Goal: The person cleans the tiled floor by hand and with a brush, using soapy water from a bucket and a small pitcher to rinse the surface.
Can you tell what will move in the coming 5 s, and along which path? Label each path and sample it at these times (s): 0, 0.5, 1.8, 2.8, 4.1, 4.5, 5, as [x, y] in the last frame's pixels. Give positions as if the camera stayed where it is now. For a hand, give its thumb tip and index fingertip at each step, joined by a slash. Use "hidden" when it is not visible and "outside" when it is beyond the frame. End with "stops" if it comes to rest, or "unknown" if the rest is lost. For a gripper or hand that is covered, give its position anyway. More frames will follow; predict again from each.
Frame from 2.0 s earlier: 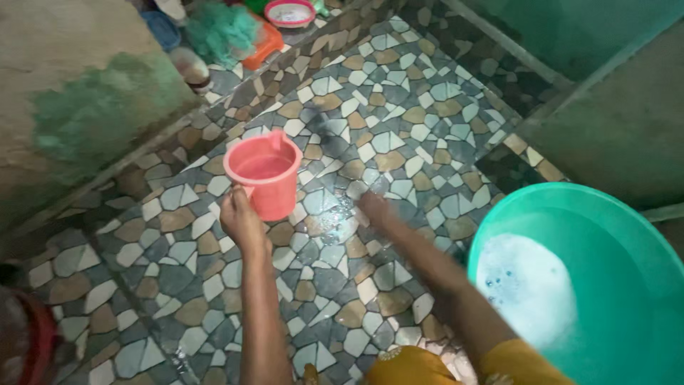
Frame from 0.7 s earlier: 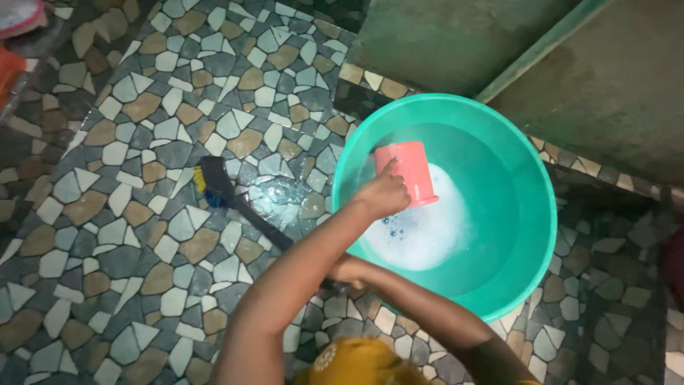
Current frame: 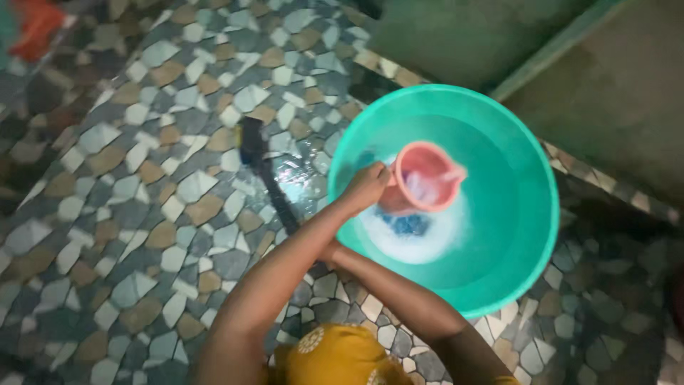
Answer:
pink plastic pitcher: [423, 180] [133, 157] outside outside outside outside outside
black long-handled scrub brush: [275, 190] [218, 218] outside outside outside outside outside
left hand: [388, 173]/[389, 178] [111, 205]/[114, 189] outside outside outside outside outside
right hand: [287, 245]/[281, 239] [249, 247]/[257, 249] outside outside outside outside outside

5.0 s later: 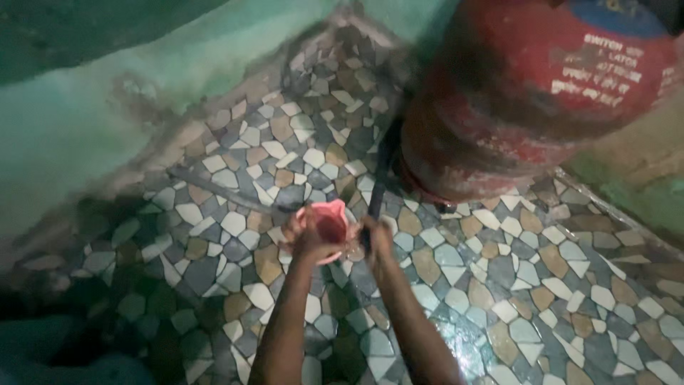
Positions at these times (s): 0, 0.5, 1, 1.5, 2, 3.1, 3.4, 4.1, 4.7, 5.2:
pink plastic pitcher: [326, 230] [319, 221] [324, 215] [326, 207] [326, 204] [324, 200] [327, 202] [332, 236] [305, 173] [324, 222]
black long-handled scrub brush: [379, 187] [373, 170] [350, 163] [326, 131] [339, 109] [334, 103] [360, 128] [380, 207] [378, 222] [351, 186]
left hand: [347, 251]/[308, 204] [342, 244]/[306, 193] [344, 240]/[313, 188] [348, 227]/[314, 179] [347, 222]/[317, 172] [347, 221]/[318, 172] [350, 221]/[323, 175] [328, 237]/[323, 238] [307, 138]/[301, 140] [305, 227]/[304, 233]
right hand: [365, 218]/[367, 221] [370, 198]/[370, 206] [363, 194]/[362, 198] [351, 158]/[349, 163] [346, 131]/[344, 138] [343, 127]/[340, 134] [363, 169]/[359, 167] [405, 253]/[402, 255] [399, 271]/[396, 249] [386, 222]/[391, 215]

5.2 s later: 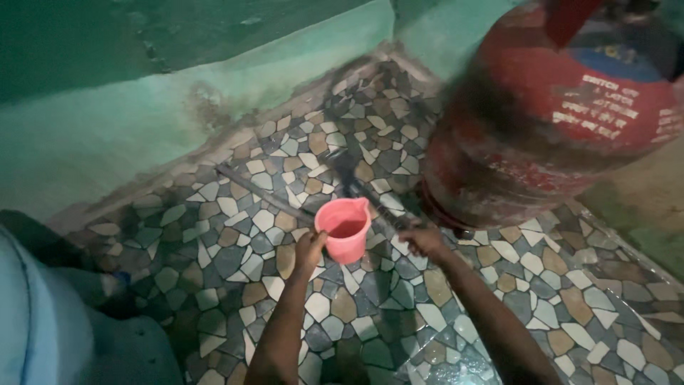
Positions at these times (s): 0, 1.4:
pink plastic pitcher: [344, 229] [357, 220]
black long-handled scrub brush: [373, 199] [334, 151]
left hand: [326, 230]/[325, 237] [366, 246]/[337, 201]
right hand: [402, 236]/[407, 231] [346, 177]/[346, 180]

